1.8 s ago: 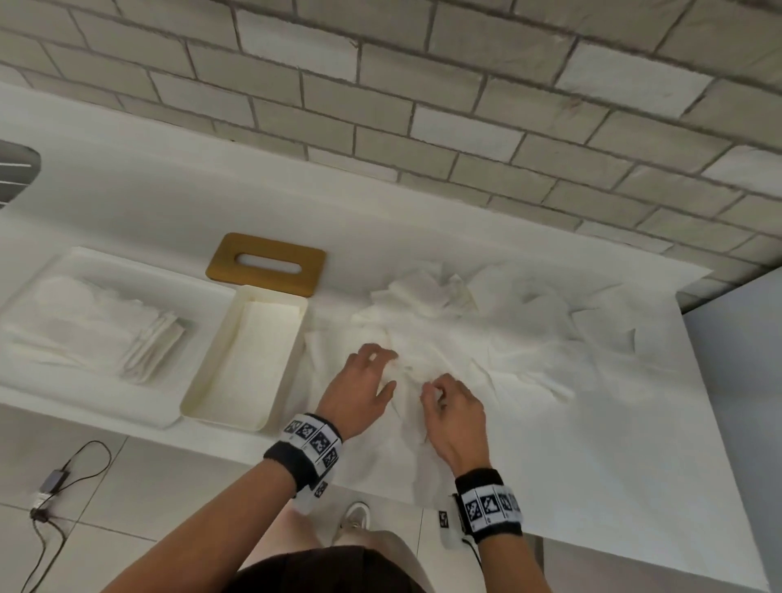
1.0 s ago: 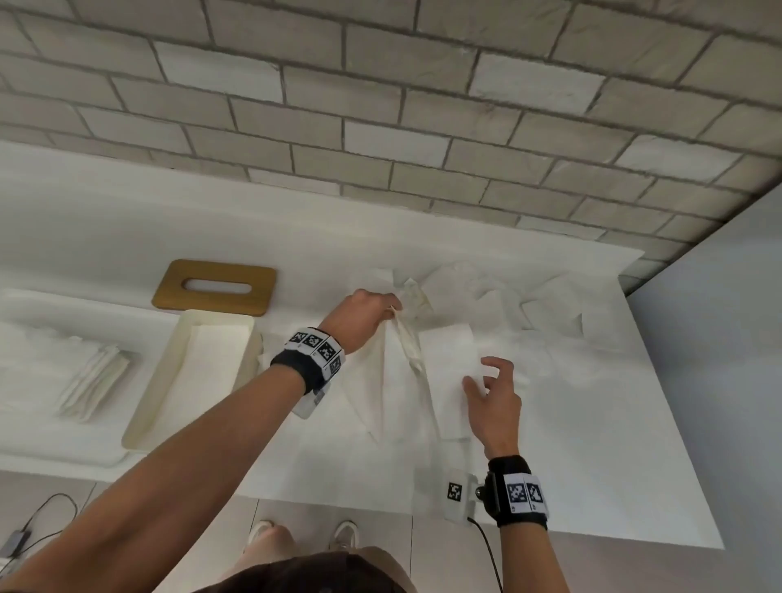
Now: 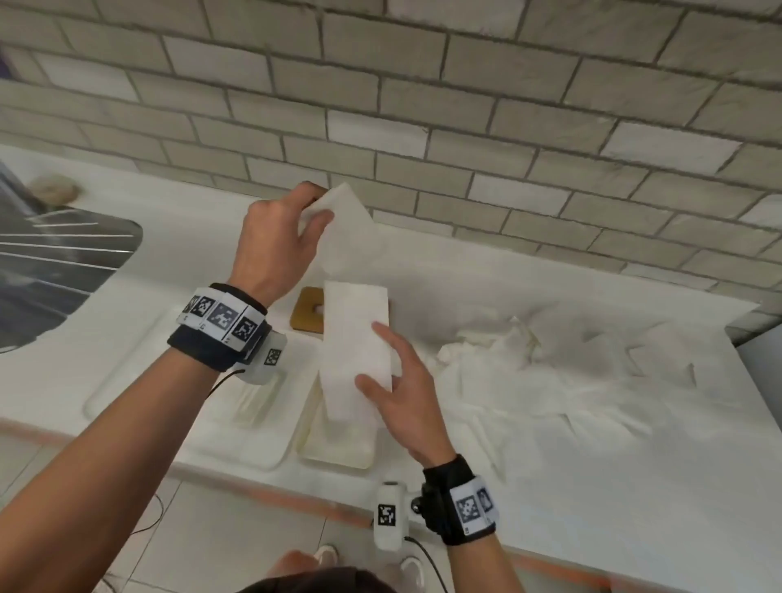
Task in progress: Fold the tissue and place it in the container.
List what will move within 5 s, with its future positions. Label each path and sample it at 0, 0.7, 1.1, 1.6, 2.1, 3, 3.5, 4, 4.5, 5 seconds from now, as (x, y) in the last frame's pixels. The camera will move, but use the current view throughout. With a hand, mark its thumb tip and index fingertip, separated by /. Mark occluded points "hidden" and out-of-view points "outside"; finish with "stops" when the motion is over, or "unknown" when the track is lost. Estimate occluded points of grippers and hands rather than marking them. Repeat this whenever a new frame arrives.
white folded tissue: (356, 348) (325, 361) (341, 406) (359, 422) (359, 422) (359, 422) (359, 422) hidden hidden hidden
white folded tissue: (348, 235) (335, 353) (344, 403) hidden hidden hidden hidden hidden hidden hidden
white folded tissue: hidden hidden hidden hidden (493, 382) (528, 336) (361, 361) (318, 411) stops
white folded tissue: hidden hidden hidden hidden (600, 374) (640, 373) (468, 359) (305, 295) (237, 326) (194, 302)
white folded tissue: hidden hidden hidden hidden (531, 356) (558, 357) (472, 362) (411, 324) (345, 336) (327, 328)
left hand: (326, 211)/(321, 202) (352, 303)/(359, 299) (347, 366)/(362, 348) (373, 432)/(381, 377) (471, 397)/(436, 367) (473, 286)/(479, 288) (333, 381)/(354, 343) (353, 320)/(360, 345) (328, 317)/(343, 304) (336, 311)/(351, 300)
right hand: (361, 375)/(376, 325) (356, 375)/(398, 349) (353, 419)/(357, 405) (502, 420)/(499, 372) (541, 371)/(557, 392) (589, 315)/(612, 320) (497, 324)/(484, 317) (441, 314)/(446, 296) (367, 383)/(369, 372) (350, 332)/(360, 312)

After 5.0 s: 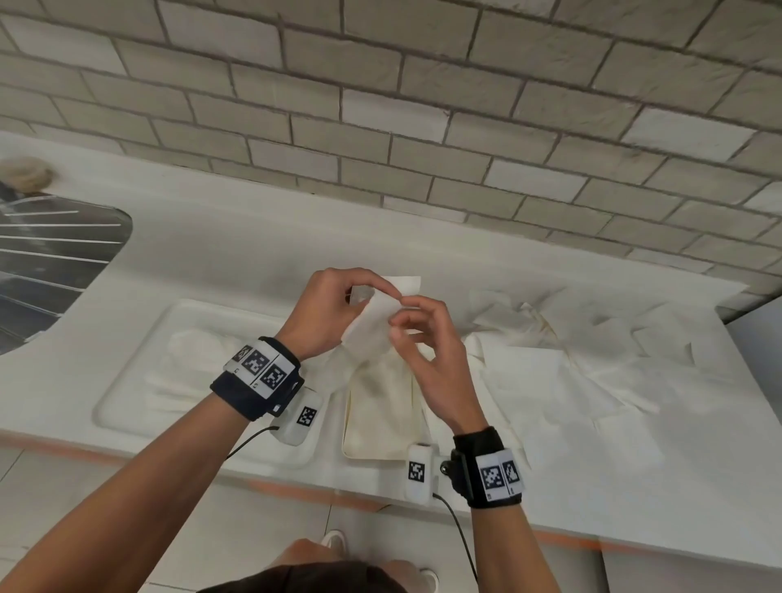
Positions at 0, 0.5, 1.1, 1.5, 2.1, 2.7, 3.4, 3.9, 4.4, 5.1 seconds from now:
white folded tissue: (376, 324) (373, 339) (365, 393) (366, 418) (366, 418) (366, 418) hidden hidden hidden hidden
white folded tissue: (370, 324) (333, 350) (307, 304) (322, 307) (361, 345) (389, 324) (377, 398) (405, 389) stops
left hand: (378, 305)/(395, 295) (352, 284)/(359, 281) (317, 266)/(321, 261) (334, 277)/(340, 269) (376, 312)/(373, 300) (393, 278)/(383, 287) (387, 350)/(380, 341) (379, 443)/(393, 368) (495, 399)/(482, 380) (487, 343)/(460, 318)
right hand: (399, 328)/(407, 307) (401, 325)/(406, 316) (410, 408)/(396, 399) (415, 396)/(390, 380) (392, 330)/(402, 329) (407, 356)/(434, 337) (397, 418)/(392, 402) (470, 406)/(469, 400) (550, 426)/(546, 418) (545, 380)/(541, 357)

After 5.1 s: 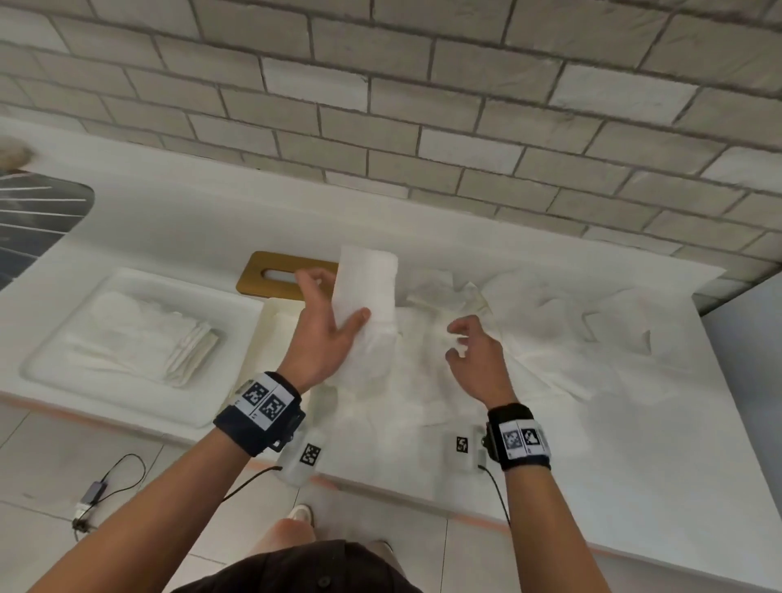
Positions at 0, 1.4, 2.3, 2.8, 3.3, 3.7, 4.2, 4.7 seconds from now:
white folded tissue: (365, 308) (246, 354) (259, 330) hidden hidden hidden hidden hidden
white folded tissue: hidden hidden (370, 294) (273, 358) stops
white folded tissue: hidden hidden hidden hidden hidden hidden (418, 354) (278, 327)
left hand: (361, 309)/(329, 282) (241, 358)/(245, 338) (327, 310)/(315, 293) (266, 326)/(264, 285) (267, 418)/(292, 348) (356, 375)/(357, 346) (402, 356)/(404, 353) (269, 328)/(264, 310)
right hand: (451, 356)/(449, 332) (271, 395)/(293, 337) (388, 284)/(387, 280) (292, 372)/(288, 357) (316, 363)/(312, 353) (428, 402)/(426, 391) (488, 373)/(471, 346) (471, 324)/(479, 329)

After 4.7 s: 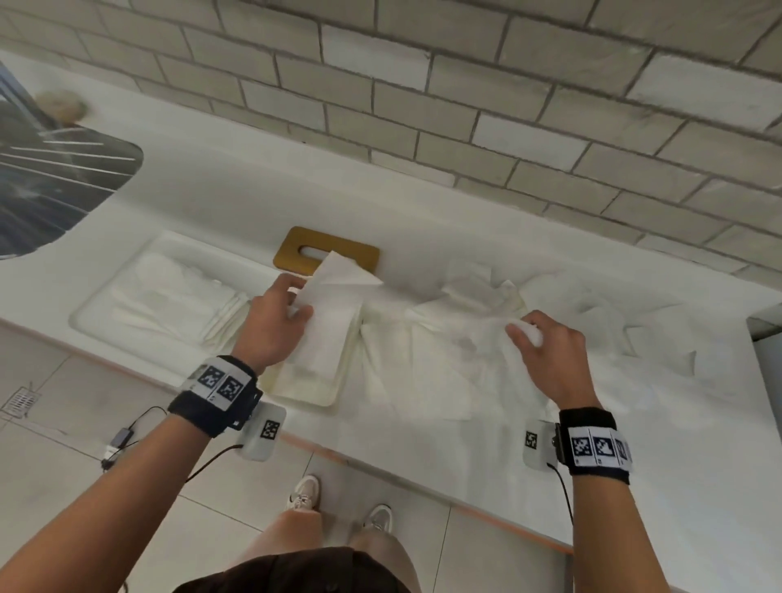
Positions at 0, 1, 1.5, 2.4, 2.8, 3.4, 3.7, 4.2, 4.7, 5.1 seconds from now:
white folded tissue: (329, 312) (260, 329) (281, 312) (281, 312) hidden hidden hidden hidden hidden hidden
white folded tissue: hidden hidden hidden (312, 240) (193, 269) (251, 336) (257, 343) stops
white folded tissue: hidden hidden hidden hidden hidden hidden hidden (413, 258) (383, 274) (315, 276)
white folded tissue: hidden hidden hidden hidden hidden hidden hidden (412, 257) (379, 277) (294, 287)
white folded tissue: hidden hidden hidden hidden hidden hidden hidden (418, 260) (380, 281) (290, 296)
left hand: (309, 308)/(305, 289) (271, 344)/(277, 328) (319, 342)/(326, 328) (382, 264)/(377, 252) (302, 262)/(301, 248) (310, 397)/(339, 317) (320, 384)/(342, 310) (365, 250)/(386, 305) (370, 257)/(385, 247) (286, 253)/(318, 271)
right hand: (513, 326)/(520, 332) (306, 356)/(333, 315) (408, 364)/(432, 340) (420, 252)/(418, 259) (323, 340)/(325, 318) (376, 353)/(379, 334) (372, 348)/(391, 338) (430, 270)/(437, 275) (407, 304)/(422, 294) (354, 260)/(368, 251)

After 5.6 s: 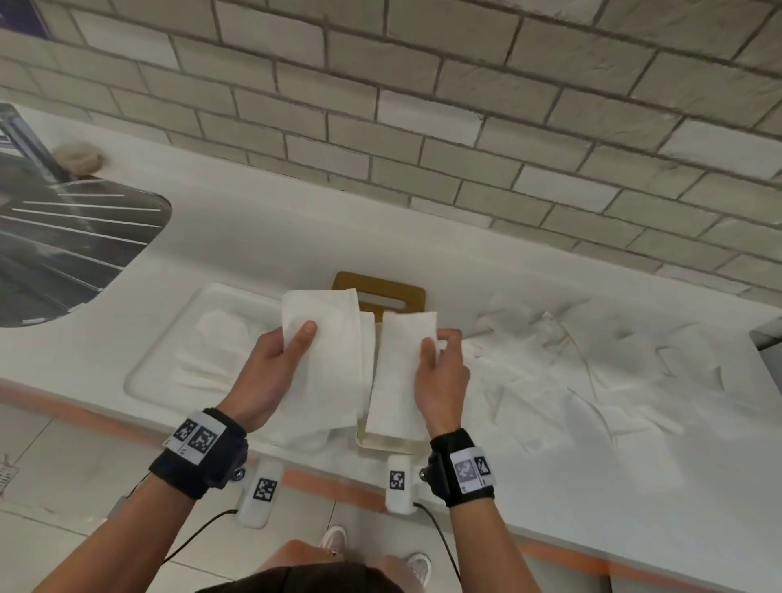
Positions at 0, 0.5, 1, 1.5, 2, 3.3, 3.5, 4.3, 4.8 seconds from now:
white folded tissue: (402, 373) (391, 391) (393, 427) hidden hidden hidden hidden hidden hidden
white folded tissue: (359, 364) (363, 365) (406, 350) (397, 387) (397, 387) hidden hidden hidden hidden
white folded tissue: (324, 359) (325, 356) (328, 333) (345, 346) (401, 356) (404, 372) stops
white folded tissue: hidden hidden hidden hidden hidden (499, 410) (540, 374) (495, 342) (422, 282)
white folded tissue: hidden hidden hidden hidden hidden hidden hidden (479, 352) (328, 278)
left hand: (310, 321)/(327, 330) (309, 319)/(325, 320) (303, 290)/(329, 303) (323, 303)/(343, 304) (403, 329)/(378, 296) (493, 396)/(486, 359) (531, 406)/(516, 346) (485, 294)/(473, 318) (323, 261)/(314, 255)
right hand: (433, 336)/(434, 337) (409, 376)/(402, 359) (427, 350)/(436, 348) (421, 348)/(434, 328) (419, 385)/(439, 358) (532, 408)/(535, 405) (547, 373)/(550, 373) (524, 314)/(546, 327) (455, 291)/(450, 286)

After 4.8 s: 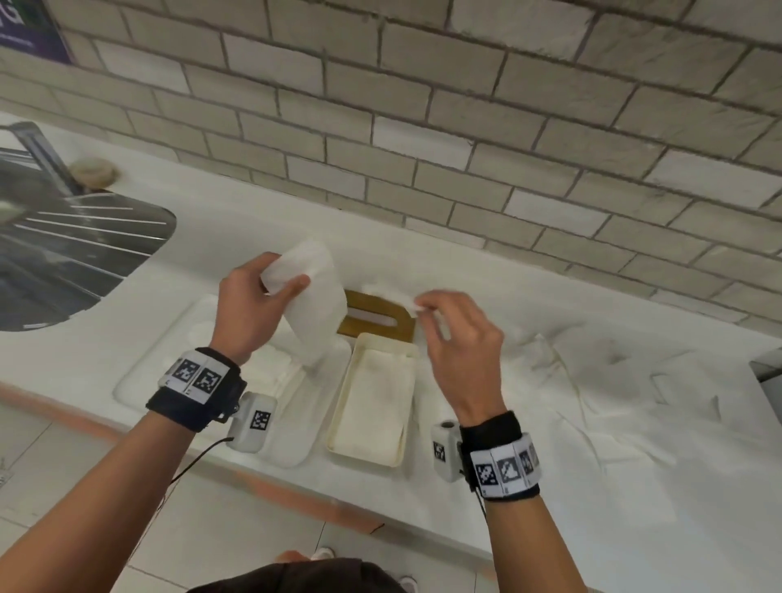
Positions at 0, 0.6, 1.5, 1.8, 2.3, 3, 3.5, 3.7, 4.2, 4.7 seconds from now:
white folded tissue: (397, 300) (373, 398) hidden hidden hidden hidden hidden hidden hidden hidden
white folded tissue: (310, 293) (345, 307) (370, 408) (374, 420) (374, 420) (374, 420) (374, 420) (374, 420) (374, 420) hidden
white folded tissue: hidden hidden hidden (463, 403) (460, 387) (455, 345) (397, 339) (366, 344) (401, 358) (370, 385)
white folded tissue: hidden hidden hidden hidden (460, 387) (448, 340) (390, 338) (356, 338) (325, 332) (314, 329)
left hand: (305, 277)/(296, 271) (342, 297)/(338, 294) (392, 387)/(402, 363) (374, 449)/(399, 373) (435, 383)/(427, 374) (434, 317)/(454, 320) (333, 318)/(350, 320) (331, 310)/(354, 311) (324, 309)/(325, 303) (313, 317)/(305, 281)
right hand: (429, 310)/(423, 305) (364, 443)/(370, 434) (391, 413)/(390, 407) (450, 409)/(475, 409) (482, 386)/(483, 382) (483, 353)/(480, 362) (420, 310)/(414, 321) (393, 319)/(386, 316) (415, 349)/(434, 334) (381, 409)/(387, 356)

